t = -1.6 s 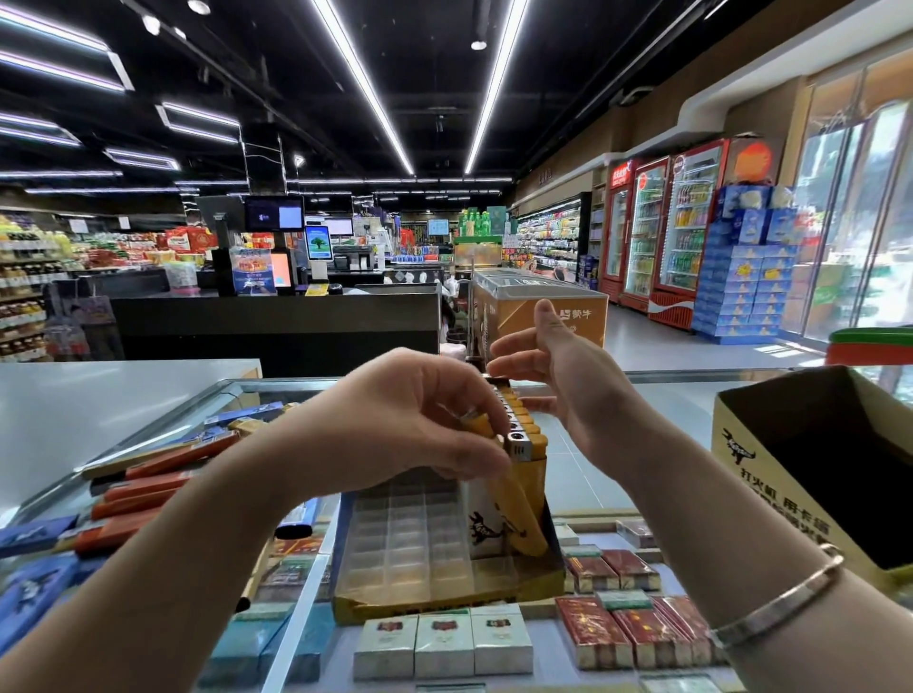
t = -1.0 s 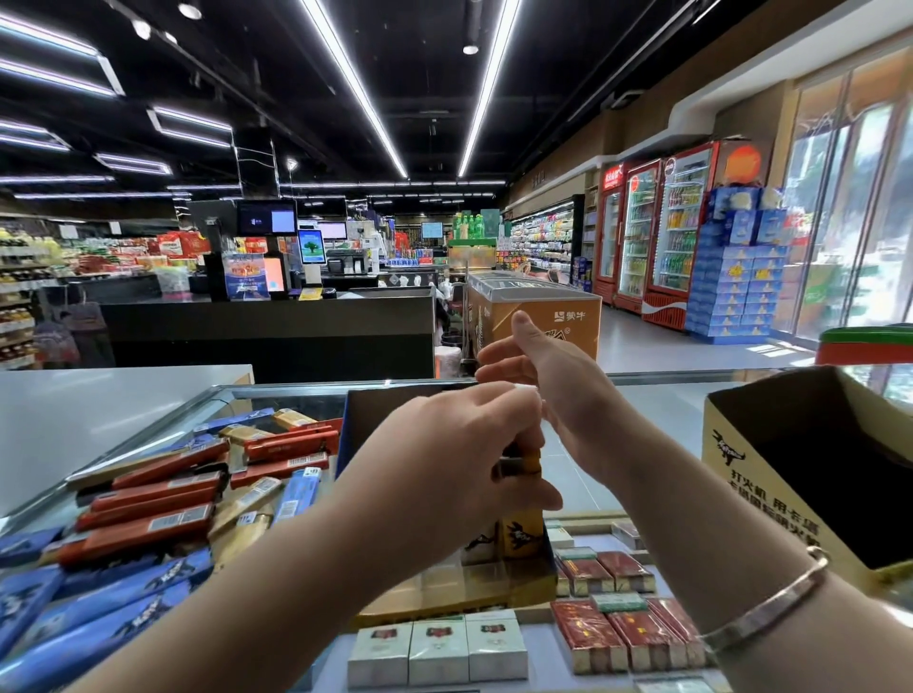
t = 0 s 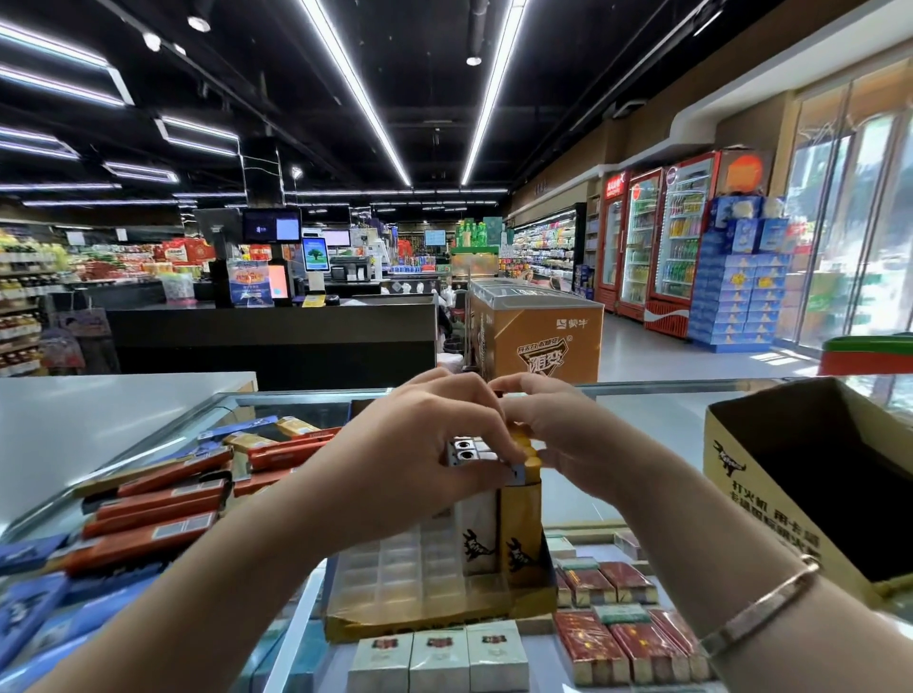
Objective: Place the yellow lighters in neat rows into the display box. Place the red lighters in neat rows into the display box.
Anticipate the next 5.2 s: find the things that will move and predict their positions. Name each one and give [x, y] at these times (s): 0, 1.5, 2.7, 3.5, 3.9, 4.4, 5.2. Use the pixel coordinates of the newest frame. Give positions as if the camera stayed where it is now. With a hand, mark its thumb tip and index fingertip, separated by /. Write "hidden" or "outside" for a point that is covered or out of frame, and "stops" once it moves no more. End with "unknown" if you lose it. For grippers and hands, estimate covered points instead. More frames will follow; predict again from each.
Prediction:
silver lighter: [478, 517] [517, 523] stops
red lighter: hidden hidden hidden [360, 395] [420, 416] [454, 401] [410, 439]
red lighter: hidden hidden hidden [307, 351] [354, 365] [374, 388] [380, 403]
red lighter: hidden hidden hidden [296, 382] [346, 405] [355, 399] [352, 421]
left hand: [524, 482]/[539, 461] [298, 471]/[308, 436] [330, 466]/[327, 438] [361, 353]/[336, 344] [412, 365]/[396, 383] [404, 416]/[389, 405] [398, 446]/[391, 442]
right hand: [470, 413]/[471, 397] [503, 414]/[483, 406] [500, 410]/[486, 398] [496, 366]/[490, 357] [414, 440]/[375, 404] [455, 382]/[441, 356] [407, 406]/[396, 397]

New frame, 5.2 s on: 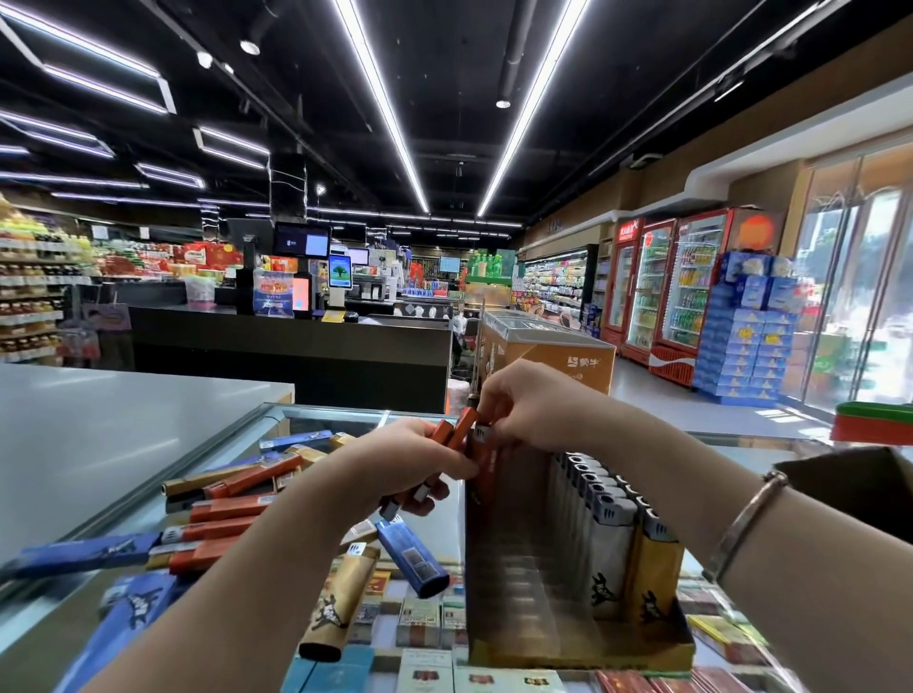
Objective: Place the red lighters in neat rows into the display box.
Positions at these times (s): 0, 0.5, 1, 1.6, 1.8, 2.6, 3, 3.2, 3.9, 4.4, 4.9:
red lighter: [459, 432] [458, 431] [454, 408] [471, 388] [479, 380] [505, 454] [485, 466] [485, 460] [483, 465] [480, 467] [481, 476]
red lighter: [432, 446] [436, 441] [431, 421] [464, 428] [466, 435] [453, 444] [453, 443] [453, 443] [453, 445] [452, 440] [456, 405]
left hand: [475, 475]/[468, 470] [478, 474]/[474, 469] [486, 442]/[486, 425] [495, 367]/[509, 394] [483, 357]/[497, 390] [480, 479]/[483, 466] [479, 480]/[482, 469] [482, 482]/[480, 472] [478, 482]/[483, 472] [477, 473]/[479, 469] [446, 362]/[466, 400]
right hand: [484, 436]/[476, 428] [494, 428]/[476, 430] [503, 429]/[472, 421] [470, 450]/[481, 407] [500, 420]/[500, 405] [518, 414]/[492, 426] [499, 433]/[468, 430] [500, 426]/[469, 424] [491, 431]/[471, 430] [481, 439]/[459, 440] [461, 449]/[452, 410]

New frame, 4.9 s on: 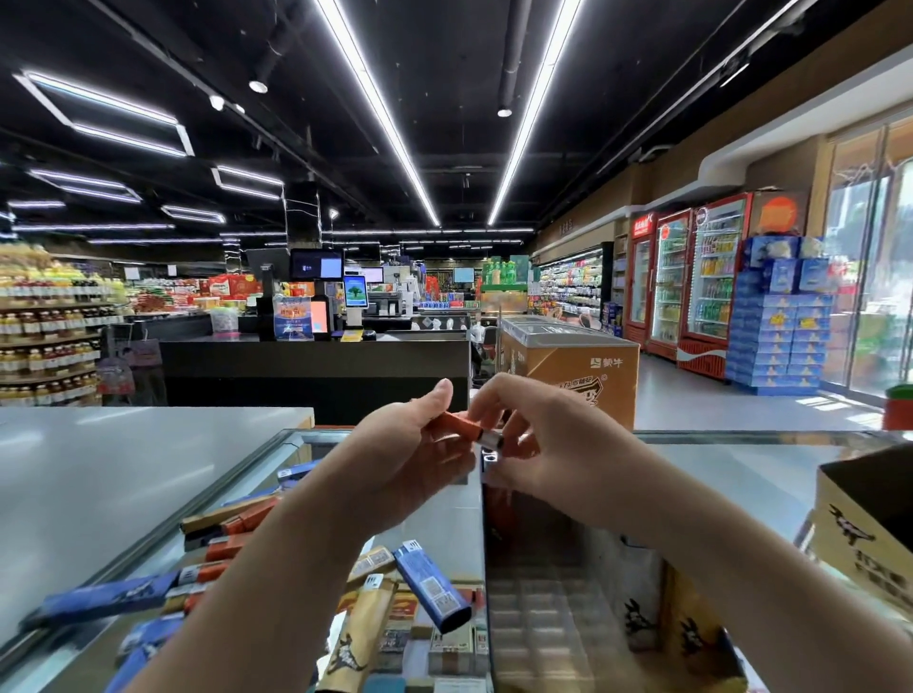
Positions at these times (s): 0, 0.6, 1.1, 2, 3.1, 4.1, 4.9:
red lighter: [465, 427] [526, 476] [497, 512] [488, 512] stops
blue lighter: hidden hidden hidden hidden hidden [248, 687] outside
tan-gold lighter: hidden hidden hidden hidden hidden [370, 554] [325, 647]
left hand: [454, 381]/[478, 419] [500, 547]/[508, 457] [499, 561]/[519, 457] [479, 470]/[465, 412] [390, 552]/[378, 554] [385, 593]/[389, 546] outside/[348, 658]
right hand: [473, 473]/[461, 433] [524, 444]/[503, 439] [499, 467]/[478, 474] [593, 456]/[580, 448] [583, 456]/[572, 448] stops

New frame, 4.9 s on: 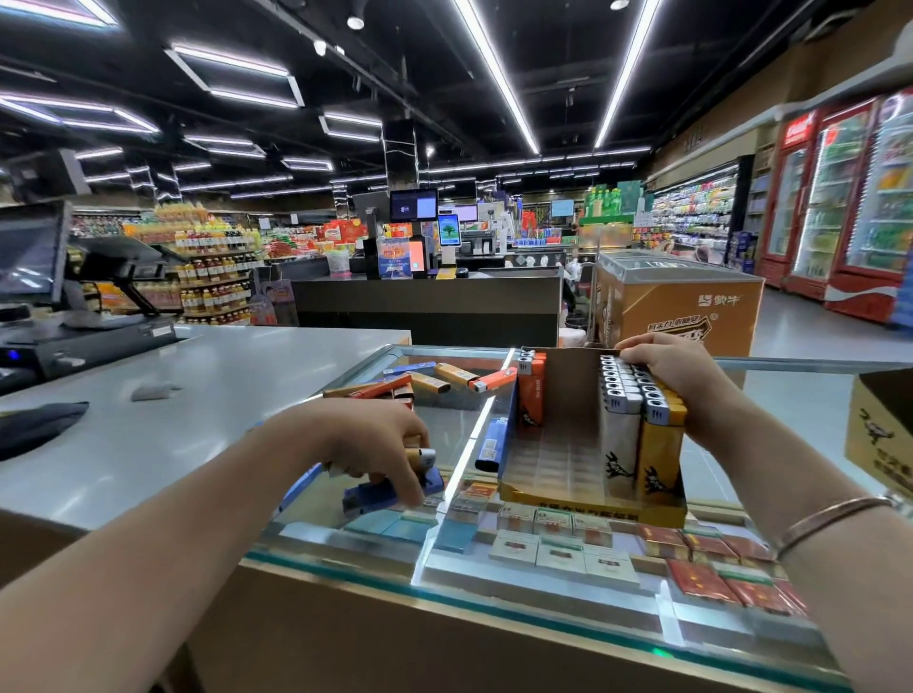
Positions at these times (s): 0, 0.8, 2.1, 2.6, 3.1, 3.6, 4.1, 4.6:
blue lighter: [385, 493] [554, 326] [575, 358] [579, 381] stops
tan-gold lighter: [414, 459] [499, 355] [479, 420] [478, 423] [490, 360] [529, 371] [557, 352] [555, 371]
tan-gold lighter: hidden [485, 314] [508, 363] [510, 365] [480, 352] [501, 335] [493, 356] [503, 376]
left hand: [427, 500]/[428, 469] [533, 315]/[526, 310] [545, 395]/[538, 375] [542, 398]/[539, 371] [517, 307]/[521, 325] [551, 326]/[544, 325] [532, 309]/[532, 321] [530, 404]/[540, 382]
right hand: [621, 357]/[610, 353] [614, 320]/[610, 304] [601, 336]/[564, 333] [588, 349]/[560, 354] [578, 343]/[560, 334] [533, 348]/[525, 302] [573, 336]/[553, 321] [567, 344]/[551, 342]

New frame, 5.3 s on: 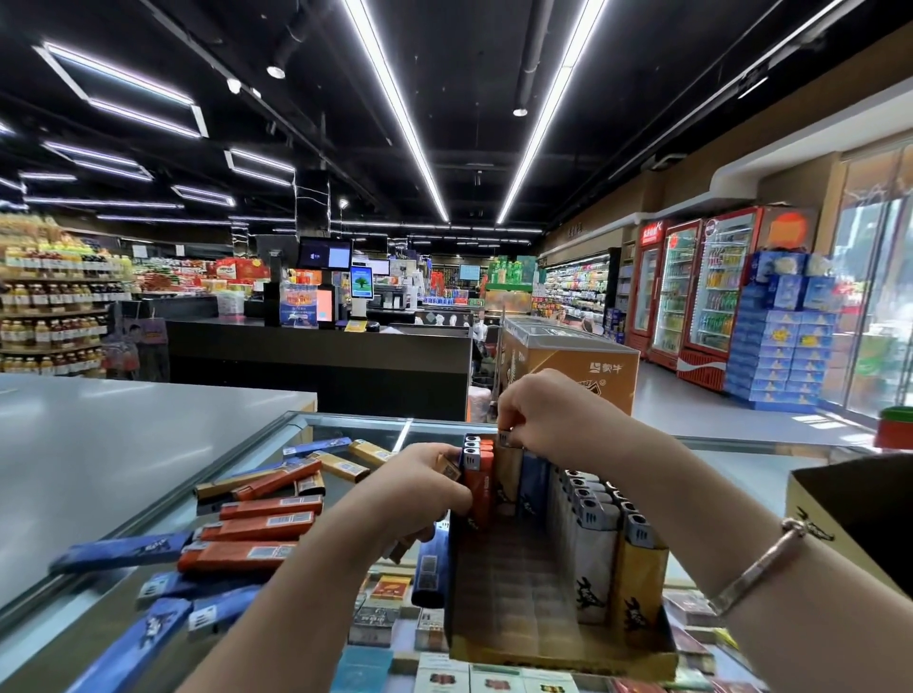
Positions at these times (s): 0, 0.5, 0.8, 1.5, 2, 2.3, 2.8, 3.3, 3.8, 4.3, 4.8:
tan-gold lighter: [444, 469] [444, 469] [448, 471] [448, 473] [442, 465] [469, 429] [516, 422] [513, 466] [507, 488] [504, 496] [504, 496]
bunch of blue lighters: hidden hidden hidden hidden hidden hidden hidden hidden hidden [426, 568] [398, 573]
left hand: [474, 506]/[487, 474] [469, 503]/[486, 476] [474, 504]/[485, 471] [471, 506]/[486, 475] [439, 406]/[465, 428] [448, 390]/[469, 420] [499, 482]/[460, 421] [468, 516]/[481, 449] [472, 513]/[479, 445] [445, 493]/[450, 480] [438, 549]/[440, 502]
right hand: [519, 428]/[507, 438] [508, 431]/[494, 433] [507, 429]/[500, 431] [518, 432]/[509, 447] [508, 438]/[486, 431] [506, 470]/[488, 439] [546, 413]/[536, 398] [513, 430]/[501, 416] [496, 444]/[488, 446] [561, 443]/[545, 441] [568, 449]/[548, 442]

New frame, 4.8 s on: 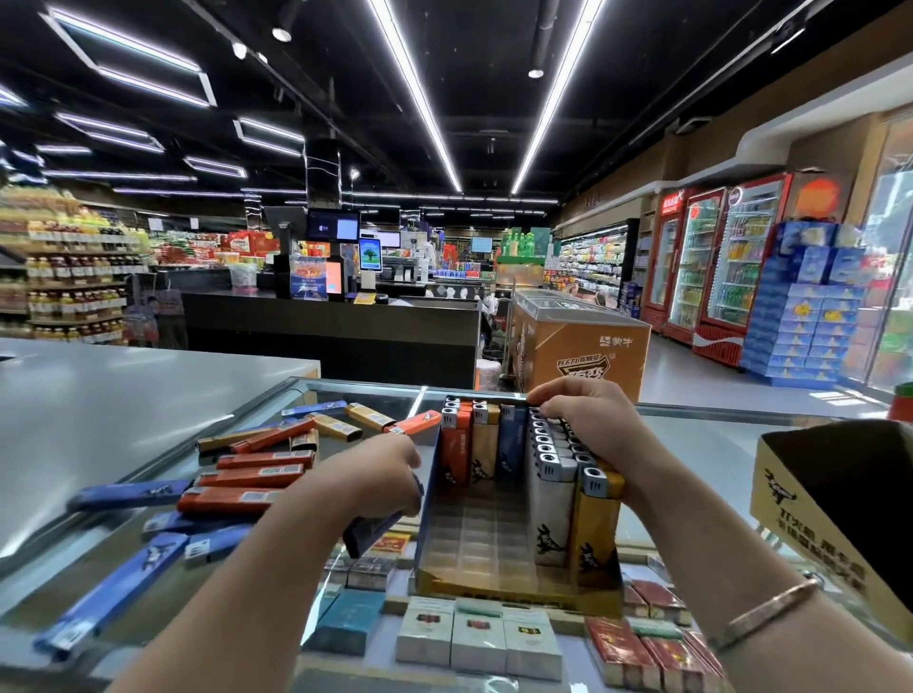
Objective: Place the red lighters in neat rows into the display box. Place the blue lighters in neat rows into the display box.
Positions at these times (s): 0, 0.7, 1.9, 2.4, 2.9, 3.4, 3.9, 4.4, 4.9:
red lighter: [235, 500] hidden [269, 498] [302, 467] [403, 400] [453, 382] [489, 397] [441, 447] [435, 457]
bunch of blue lighters: [379, 523] [289, 487] [264, 476] [286, 489] [375, 365] [384, 390] [382, 427] [390, 449] [378, 433]
left hand: [418, 502]/[423, 461] [310, 506]/[298, 483] [259, 496]/[251, 461] [275, 511]/[285, 481] [421, 389]/[417, 369] [430, 370]/[403, 369] [432, 433]/[418, 425] [430, 466]/[423, 457] [428, 422]/[425, 423]
right hand: [542, 411]/[522, 405] [533, 414]/[509, 409] [530, 415]/[509, 412] [527, 412]/[508, 411] [521, 412]/[504, 413] [466, 422]/[463, 372] [503, 380]/[494, 353] [444, 413]/[432, 408] [446, 424]/[421, 421]

